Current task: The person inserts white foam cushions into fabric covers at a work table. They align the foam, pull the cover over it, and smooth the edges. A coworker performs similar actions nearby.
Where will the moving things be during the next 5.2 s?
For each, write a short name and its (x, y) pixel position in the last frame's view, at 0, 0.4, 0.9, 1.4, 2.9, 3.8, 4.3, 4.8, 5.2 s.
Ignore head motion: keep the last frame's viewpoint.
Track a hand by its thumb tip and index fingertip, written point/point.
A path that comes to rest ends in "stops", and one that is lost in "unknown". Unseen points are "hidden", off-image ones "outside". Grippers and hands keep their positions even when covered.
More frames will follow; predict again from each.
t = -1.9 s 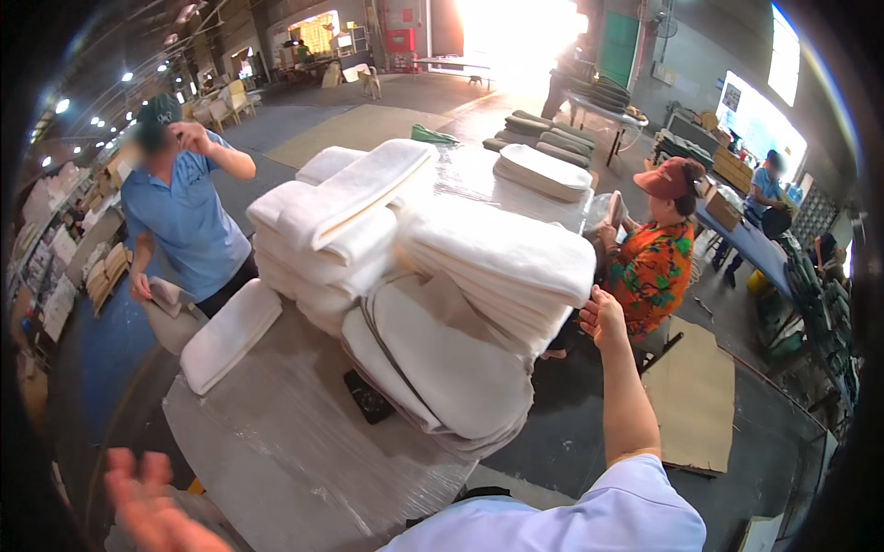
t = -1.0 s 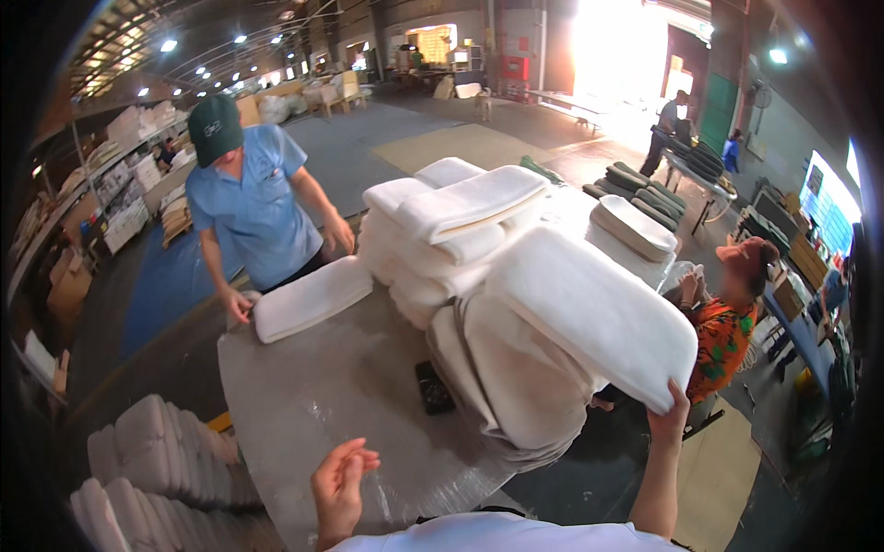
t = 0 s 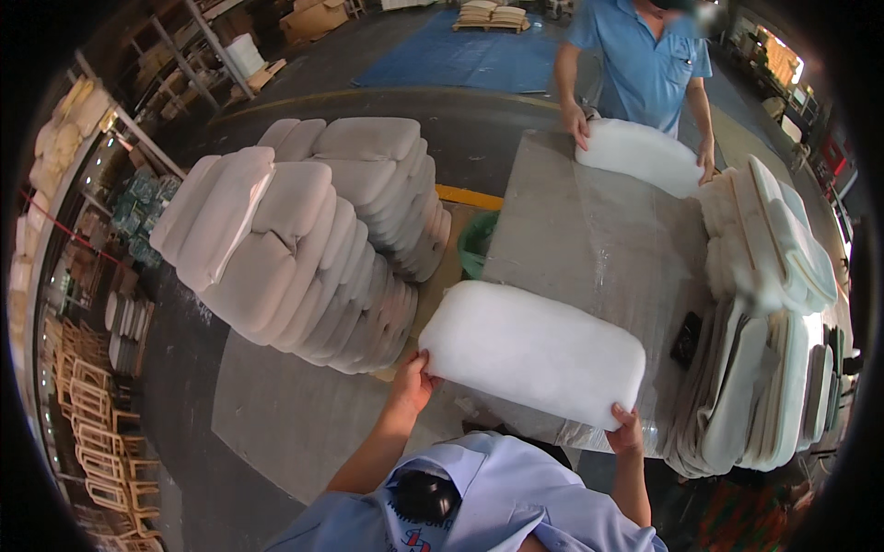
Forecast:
white foam cushion: (533, 351) (518, 361) (520, 358) (517, 359) (520, 364) (530, 358) (513, 361) (520, 360) (523, 361)
left hand: (424, 349)/(431, 343) (400, 362)/(395, 352) (430, 332)/(444, 346) (436, 345)/(448, 359) (402, 318)/(430, 326) (473, 306)/(487, 318) (418, 351)/(433, 354) (443, 361)/(456, 358) (454, 363)/(463, 362)
right hand: (613, 404)/(614, 386) (625, 373)/(644, 358) (592, 365)/(624, 346) (601, 361)/(628, 345) (596, 366)/(625, 353) (584, 356)/(612, 345) (589, 364)/(619, 352) (596, 363)/(625, 348) (599, 362)/(626, 347)

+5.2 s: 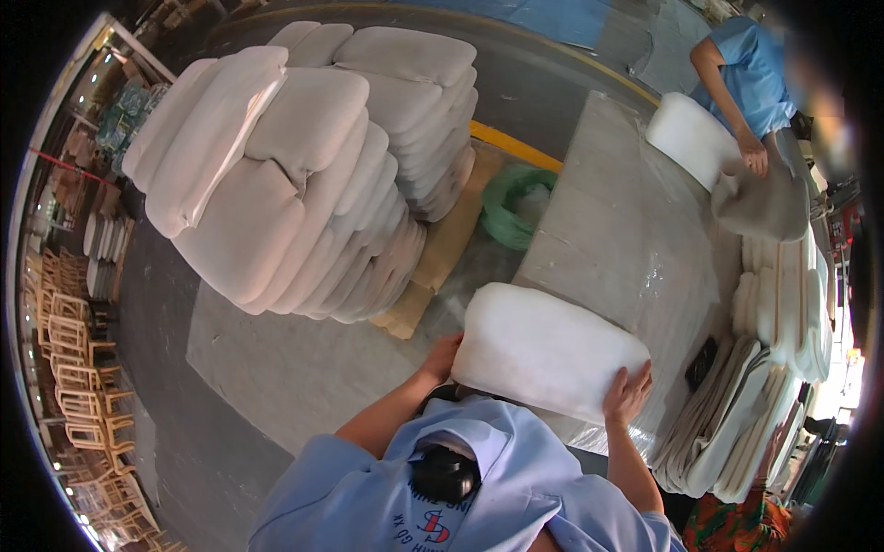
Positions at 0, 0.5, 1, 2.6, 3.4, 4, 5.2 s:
small wad of white fiber: hidden hidden (431, 346) (438, 351) (439, 330) hidden hidden
left hand: (476, 339)/(485, 338) (475, 322)/(480, 321) (422, 329)/(430, 323) (435, 322)/(446, 335) (441, 305)/(452, 313) (494, 329)/(498, 338) (471, 299)/(478, 303)

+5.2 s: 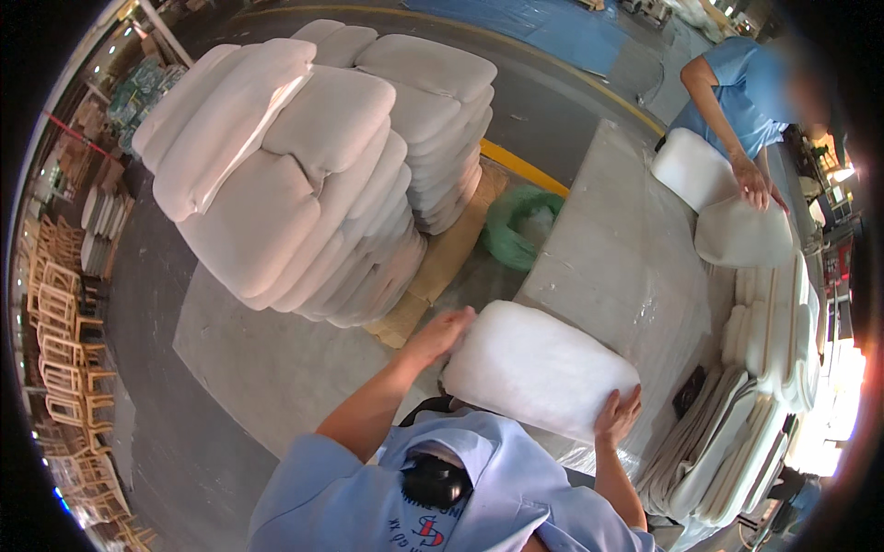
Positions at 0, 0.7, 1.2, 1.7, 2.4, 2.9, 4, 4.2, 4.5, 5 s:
left hand: (470, 312)/(475, 318) (463, 360)/(471, 371) (436, 360)/(426, 359) (448, 305)/(467, 313) (467, 319)/(476, 310) (403, 326)/(437, 325) (456, 285)/(481, 293) (468, 290)/(492, 310) (426, 335)/(459, 347) (452, 297)/(452, 295)
right hand: (617, 389)/(642, 383) (616, 385)/(642, 379) (616, 383)/(641, 377) (557, 384)/(603, 353) (556, 373)/(557, 364) (558, 371)/(559, 363) (558, 372)/(559, 365) (556, 370)/(557, 362) (555, 374)/(556, 367) (665, 416)/(659, 411)

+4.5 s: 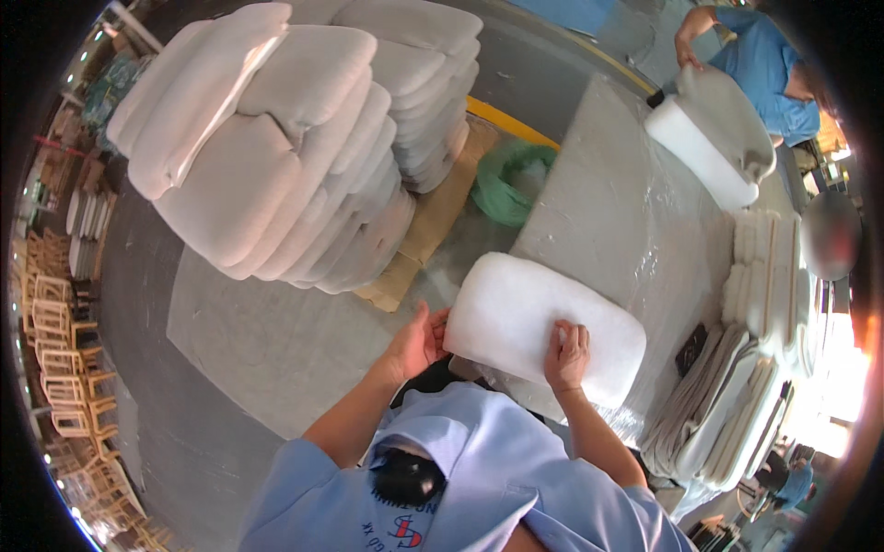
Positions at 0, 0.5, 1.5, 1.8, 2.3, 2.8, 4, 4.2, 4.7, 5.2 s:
white foam cushion: (544, 326) (545, 329) (565, 304) (555, 293) (566, 300) (563, 304) (592, 309) (592, 309) (579, 304) (583, 305)
small wad of white fiber: hidden hidden hidden hidden hidden hidden (607, 360) (569, 302) (475, 204) hidden
left hand: (420, 293)/(456, 305) (446, 251)/(446, 250) (516, 362)/(501, 338) (505, 352)/(484, 324) (600, 261)/(614, 230) (614, 291)/(631, 260) (591, 356)/(623, 341) (557, 306)/(574, 290) (478, 204)/(482, 199) (559, 180)/(558, 188)
right hand: (556, 330)/(558, 322) (670, 374)/(663, 369) (687, 271)/(677, 270) (656, 326)/(648, 321) (647, 322)/(631, 331) (633, 319)/(621, 327) (643, 339)/(613, 315) (602, 296)/(591, 276) (574, 258)/(594, 235) (567, 270)/(588, 251)

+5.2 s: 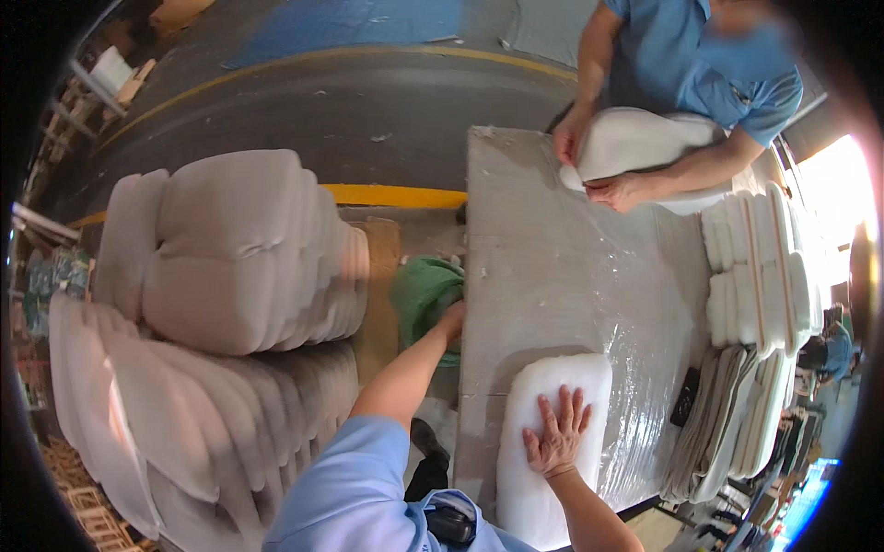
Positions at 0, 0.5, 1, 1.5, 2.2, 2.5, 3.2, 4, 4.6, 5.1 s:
white foam cushion: (552, 448) (550, 439) (548, 441) (542, 450) (542, 452) (553, 437) (562, 485) (555, 485) stops
left hand: (486, 299)/(489, 298) (458, 311)/(461, 308) (449, 311)/(451, 305) (386, 460)/(389, 451) (506, 535)/(510, 527) (460, 512)/(465, 503) (502, 478)/(501, 452) (444, 482)/(446, 472) (436, 504)/(447, 496) (435, 486)/(436, 480)
right hand: (525, 430)/(542, 397) (514, 440)/(528, 407) (515, 429)/(530, 394) (519, 418)/(535, 383) (553, 350)/(554, 342) (629, 337)/(618, 329) (602, 485)/(626, 459) (636, 469)/(634, 457) (629, 476)/(612, 478) (647, 450)/(629, 447)

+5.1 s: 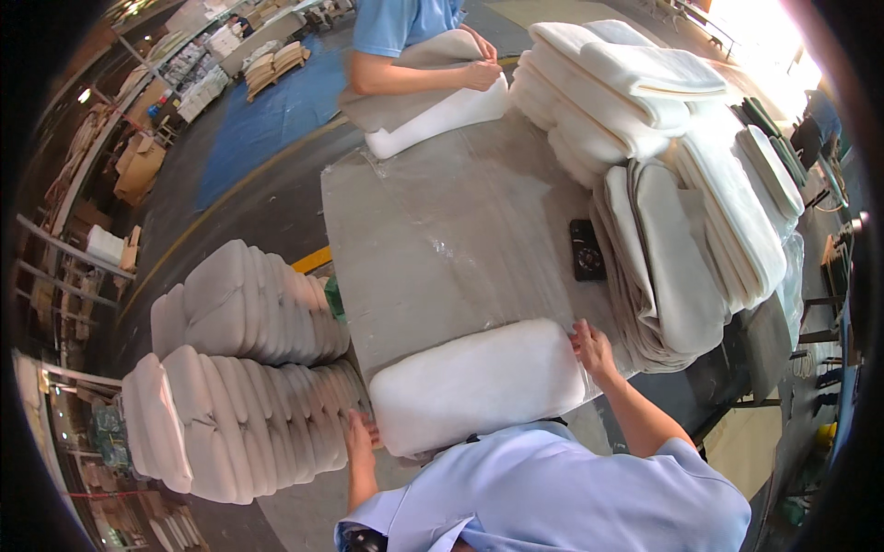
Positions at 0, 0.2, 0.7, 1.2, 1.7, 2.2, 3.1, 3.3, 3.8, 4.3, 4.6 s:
white foam cushion: (477, 384) (470, 383) (461, 420) (464, 423) (480, 426) (474, 428) (480, 406) (481, 410) (470, 408) (465, 412) (465, 414)
grey fabric cushion cover: (678, 258) (678, 258) (678, 258) (678, 258) (678, 258) (678, 258) (674, 257) (679, 255) (712, 248) (670, 271) (617, 278)
left hand: (354, 404)/(373, 410) (351, 381)/(369, 383) (337, 420)/(361, 429) (448, 463)/(449, 433) (458, 467)/(467, 434) (453, 450)/(458, 412) (455, 428)/(446, 397) (455, 428)/(445, 396) (462, 427)/(455, 397) stops
right hand: (576, 320)/(568, 330) (559, 314)/(555, 329) (581, 378)/(570, 383) (587, 385)/(573, 388) (561, 377)/(563, 376) (520, 353)/(523, 345) (632, 243)/(641, 243) (645, 240)/(644, 243) (743, 242)/(742, 237) (729, 220)/(719, 210) (621, 227)/(617, 218)

